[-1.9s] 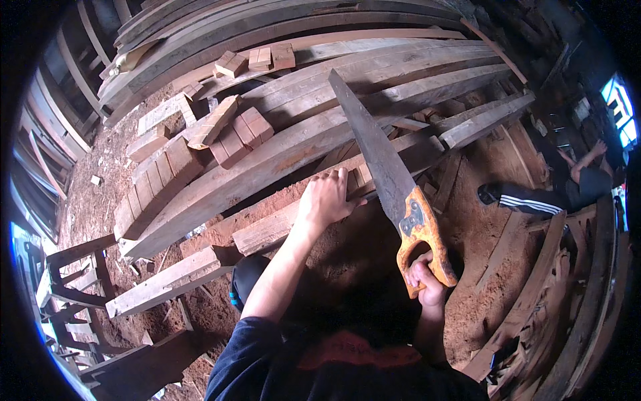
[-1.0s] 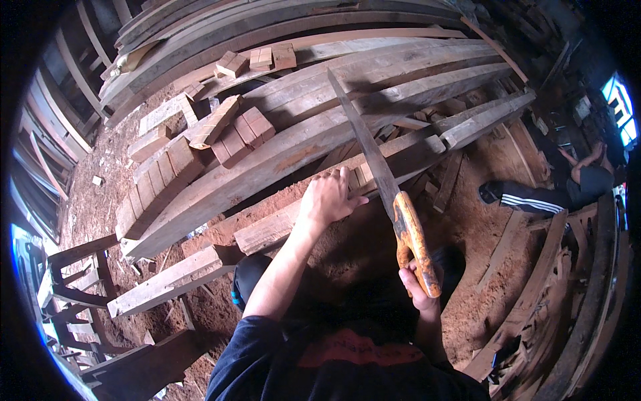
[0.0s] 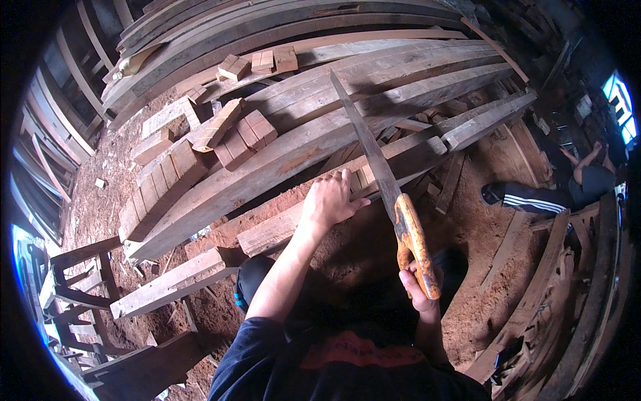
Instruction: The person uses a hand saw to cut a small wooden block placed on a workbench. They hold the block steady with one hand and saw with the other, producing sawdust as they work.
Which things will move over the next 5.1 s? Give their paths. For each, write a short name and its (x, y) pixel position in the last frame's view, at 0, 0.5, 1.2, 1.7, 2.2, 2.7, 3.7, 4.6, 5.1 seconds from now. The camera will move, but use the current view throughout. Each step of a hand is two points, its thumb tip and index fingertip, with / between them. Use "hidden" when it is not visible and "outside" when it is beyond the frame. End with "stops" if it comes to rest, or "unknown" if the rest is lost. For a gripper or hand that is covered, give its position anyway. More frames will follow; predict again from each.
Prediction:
left hand: (368, 201)/(341, 168) (371, 198)/(342, 171) (366, 193)/(336, 165) (366, 192)/(335, 168) (365, 192)/(337, 168) (368, 196)/(338, 169) (365, 203)/(338, 170) (364, 186)/(343, 170) (370, 200)/(353, 180)
right hand: (399, 274)/(408, 270) (397, 274)/(405, 271) (386, 277)/(393, 275) (389, 277)/(393, 274) (387, 275)/(393, 275) (387, 274)/(392, 276) (386, 275)/(390, 276) (392, 279)/(397, 277) (389, 281)/(394, 277)

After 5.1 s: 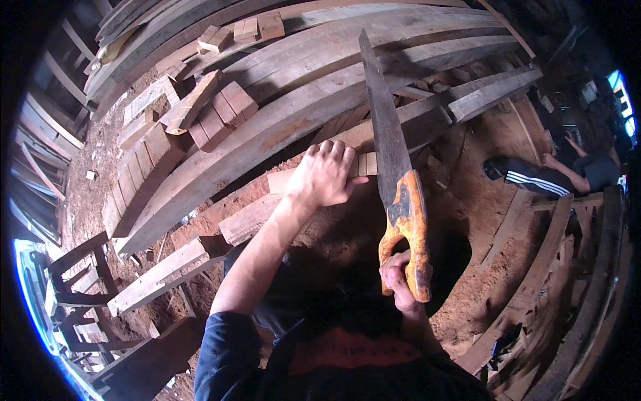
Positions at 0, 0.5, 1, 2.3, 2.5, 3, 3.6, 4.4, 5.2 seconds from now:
hand saw with worn yellow handle: (395, 162) (388, 144) (390, 149) (384, 153) (384, 150) (384, 149) (383, 149) (390, 150) (385, 158)
left hand: (365, 177)/(346, 154) (365, 176)/(332, 141) (352, 189)/(327, 146) (344, 180)/(337, 155) (342, 176)/(336, 150) (345, 176)/(336, 150) (345, 177)/(337, 149) (350, 175)/(336, 148) (341, 169)/(336, 156)
right hand: (387, 271)/(392, 266) (392, 250)/(401, 238) (399, 240)/(406, 235) (382, 255)/(387, 252) (380, 252)/(386, 248) (380, 251)/(387, 246) (380, 252)/(388, 246) (396, 253)/(399, 247) (390, 265)/(395, 264)

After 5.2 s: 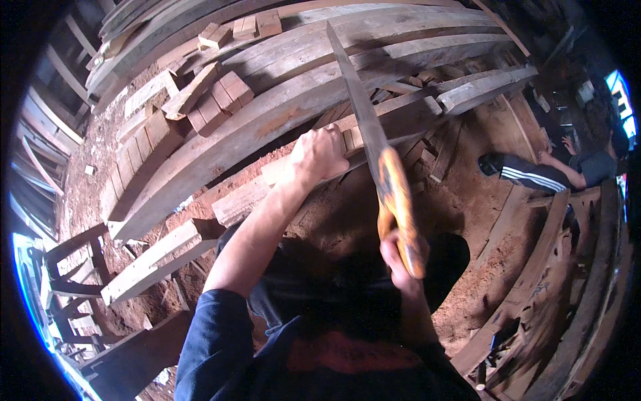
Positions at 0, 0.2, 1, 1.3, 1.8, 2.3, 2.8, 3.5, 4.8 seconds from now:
hand saw with worn yellow handle: (376, 142) (394, 191) (391, 166) (390, 173) (391, 187) (382, 178) (387, 179) (384, 184) (388, 188)
left hand: (333, 155)/(329, 142) (336, 156)/(332, 143) (337, 156)/(330, 133) (334, 158)/(330, 141) (336, 156)/(331, 136) (332, 156)/(328, 130) (337, 158)/(330, 131) (330, 159)/(328, 129) (339, 166)/(328, 130)
right hand: (381, 249)/(386, 249) (396, 296)/(402, 289) (396, 265)/(400, 262) (397, 274)/(401, 275) (386, 303)/(396, 297) (390, 293)/(402, 287) (384, 292)/(397, 288) (395, 303)/(393, 288) (393, 312)/(393, 296)

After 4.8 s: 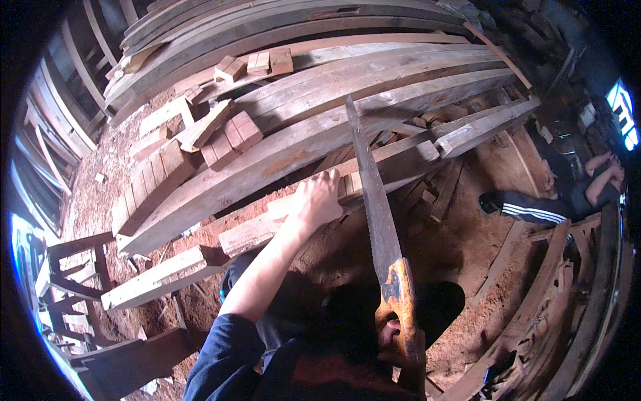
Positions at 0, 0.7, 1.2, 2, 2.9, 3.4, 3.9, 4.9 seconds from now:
hand saw with worn yellow handle: (384, 230) (387, 230) (383, 217) (378, 185) (388, 209) (385, 206) (380, 206) (388, 217)
left hand: (339, 208)/(330, 173) (335, 203)/(328, 179) (340, 203)/(333, 182) (341, 201)/(331, 177) (338, 197)/(332, 179) (336, 198)/(331, 173) (339, 200)/(332, 177) (354, 190)/(335, 170)
right hand: (383, 345)/(383, 330) (389, 328)/(398, 328) (361, 327)/(378, 320) (373, 282)/(387, 282) (370, 311)/(386, 307) (371, 311)/(388, 305) (362, 309)/(377, 308) (378, 327)/(393, 322)

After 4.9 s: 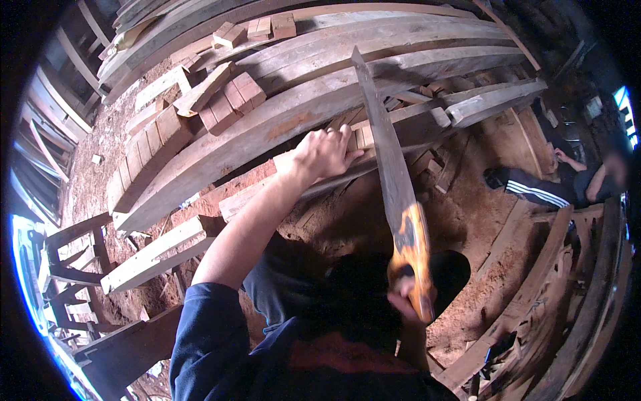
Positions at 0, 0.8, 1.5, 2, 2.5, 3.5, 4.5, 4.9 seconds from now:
hand saw with worn yellow handle: (398, 182) (385, 140) (392, 183) (400, 215) (402, 217) (394, 209) (394, 197) (394, 164)
right hand: (386, 300)/(402, 294) (375, 258)/(391, 256) (386, 284)/(399, 282) (398, 331)/(403, 320) (397, 328)/(402, 316) (397, 298)/(404, 292) (392, 300)/(403, 293) (387, 273)/(398, 268)

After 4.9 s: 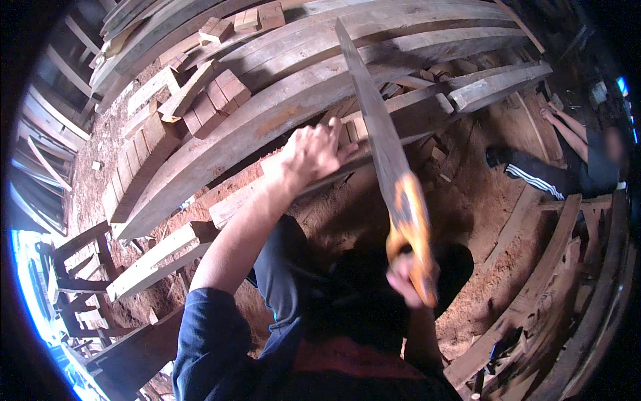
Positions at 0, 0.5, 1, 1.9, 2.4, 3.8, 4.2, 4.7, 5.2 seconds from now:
hand saw with worn yellow handle: (391, 158) (390, 161) (389, 154) (380, 140) (387, 154) (390, 157) (389, 151) (390, 155) (390, 161)
left hand: (353, 146)/(329, 118) (352, 147)/(327, 121) (352, 145)/(327, 122) (356, 151)/(333, 129) (353, 146)/(328, 125) (359, 158)/(330, 134) (351, 178)/(328, 147) outside outside
right hand: (385, 274)/(397, 270) (388, 271)/(403, 271) (389, 274)/(401, 268) (377, 262)/(391, 259) (383, 270)/(396, 269) (377, 276)/(394, 272) (376, 270)/(392, 266) (384, 274)/(398, 270) (380, 275)/(396, 269)

